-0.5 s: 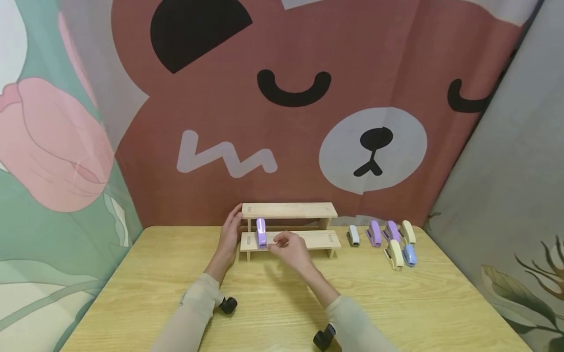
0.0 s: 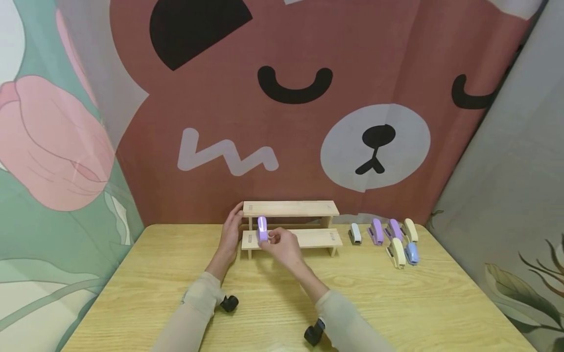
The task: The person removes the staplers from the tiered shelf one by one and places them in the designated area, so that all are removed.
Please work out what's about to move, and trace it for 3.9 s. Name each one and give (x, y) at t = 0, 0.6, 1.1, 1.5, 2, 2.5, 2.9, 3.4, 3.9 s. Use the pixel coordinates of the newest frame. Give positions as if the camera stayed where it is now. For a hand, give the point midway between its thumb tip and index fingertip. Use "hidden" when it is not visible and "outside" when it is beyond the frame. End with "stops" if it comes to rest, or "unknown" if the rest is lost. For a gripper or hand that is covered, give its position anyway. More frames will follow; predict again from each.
purple stapler: (263, 230) (262, 230) (263, 230) (265, 230) (272, 232) (285, 236) (296, 238) (316, 239) (344, 243)
right hand: (266, 241) (263, 240) (263, 240) (265, 240) (271, 242) (286, 248) (297, 250) (316, 252) (344, 257)

